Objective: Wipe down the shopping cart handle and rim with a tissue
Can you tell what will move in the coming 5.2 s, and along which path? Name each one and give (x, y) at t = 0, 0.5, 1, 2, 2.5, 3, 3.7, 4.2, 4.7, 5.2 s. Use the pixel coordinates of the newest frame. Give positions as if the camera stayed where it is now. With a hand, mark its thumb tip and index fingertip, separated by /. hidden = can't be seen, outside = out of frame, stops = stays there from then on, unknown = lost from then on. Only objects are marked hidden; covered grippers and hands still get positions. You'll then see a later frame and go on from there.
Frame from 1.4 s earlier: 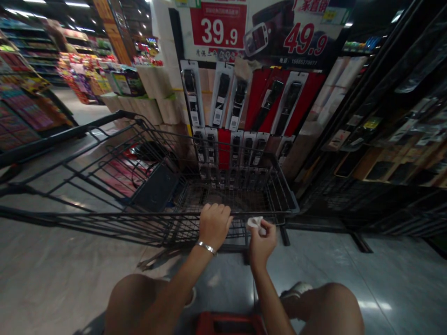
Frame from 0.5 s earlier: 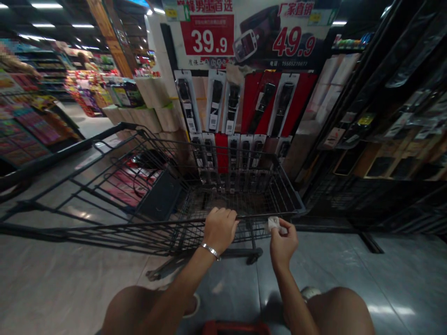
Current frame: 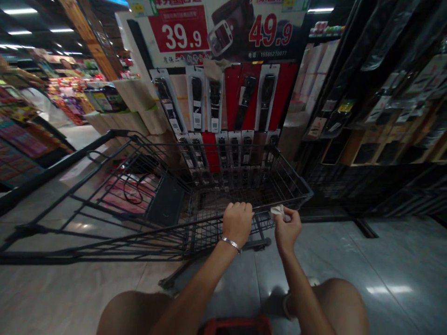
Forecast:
crumpled white tissue: (277, 212) (252, 215) (281, 208) (225, 223) (229, 223) (238, 216) (247, 226) (248, 219) (249, 224) (251, 225)
black wire shopping cart: (190, 201) (200, 199) (200, 196) (183, 198) (181, 200) (185, 199) (188, 200) stops
left hand: (251, 213)/(250, 214) (240, 224)/(244, 204) (219, 226)/(220, 209) (217, 228)/(221, 211) (215, 233)/(221, 213) stops
right hand: (278, 211)/(282, 209) (255, 220)/(254, 216) (281, 210)/(284, 206) (224, 229)/(220, 226) (231, 228)/(228, 227) (240, 221)/(237, 219) (247, 231)/(245, 230) (249, 221)/(248, 220) (251, 225)/(250, 225) (253, 228)/(252, 228)

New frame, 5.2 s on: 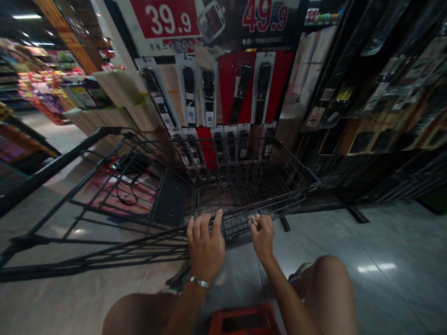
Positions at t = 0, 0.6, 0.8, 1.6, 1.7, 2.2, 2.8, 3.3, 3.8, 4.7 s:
crumpled white tissue: (253, 220) (264, 213) (263, 212) (266, 218) (266, 219) (271, 217) (271, 208) (271, 212) (275, 217) (284, 208)
black wire shopping cart: (190, 199) (188, 201) (191, 202) (203, 199) (203, 199) (202, 199) (200, 199) (207, 197) (209, 198) (199, 200)
left hand: (217, 231)/(220, 211) (217, 234)/(220, 215) (217, 232)/(219, 215) (227, 221)/(219, 215) stops
right hand: (255, 222)/(254, 222) (266, 214)/(265, 212) (264, 216)/(264, 215) (267, 221)/(265, 220) (268, 222)/(266, 221) (274, 217)/(274, 215) (276, 209)/(273, 206) (273, 214)/(273, 213) (277, 219)/(275, 218) (286, 209)/(286, 207)

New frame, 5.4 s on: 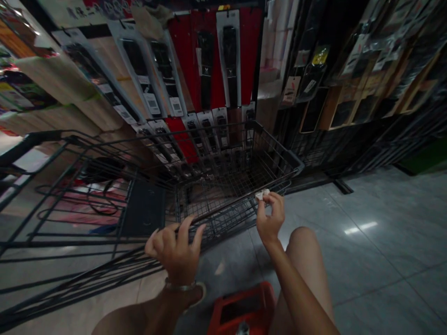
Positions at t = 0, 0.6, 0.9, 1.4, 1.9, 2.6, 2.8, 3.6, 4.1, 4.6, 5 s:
crumpled white tissue: (262, 195) (259, 213) (258, 210) (257, 205) (252, 215) (254, 217) (253, 216) (246, 209) (247, 213) (244, 220) (243, 219)
black wire shopping cart: (172, 203) (179, 203) (175, 205) (161, 208) (161, 203) (169, 203) (166, 206) (161, 207) (161, 205) (159, 206) (153, 208)
right hand: (264, 201)/(262, 200) (261, 215)/(261, 214) (259, 207)/(262, 204) (258, 202)/(261, 200) (253, 214)/(256, 213) (257, 213)/(259, 213) (255, 212)/(257, 212) (247, 207)/(252, 206) (249, 212)/(252, 212) (245, 219)/(248, 219) (244, 217)/(247, 216)

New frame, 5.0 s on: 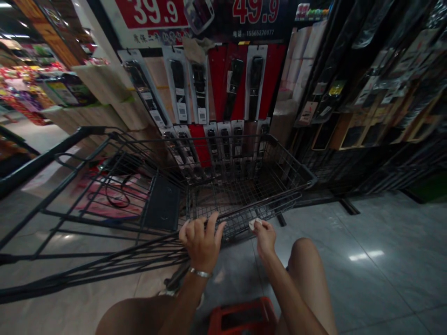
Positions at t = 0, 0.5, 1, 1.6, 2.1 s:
crumpled white tissue: (254, 223) (254, 215) (257, 211) (252, 216) (254, 219)
right hand: (255, 221)/(258, 221) (255, 213)/(259, 213) (259, 209)/(263, 209) (253, 214)/(256, 214) (254, 219)/(257, 218)

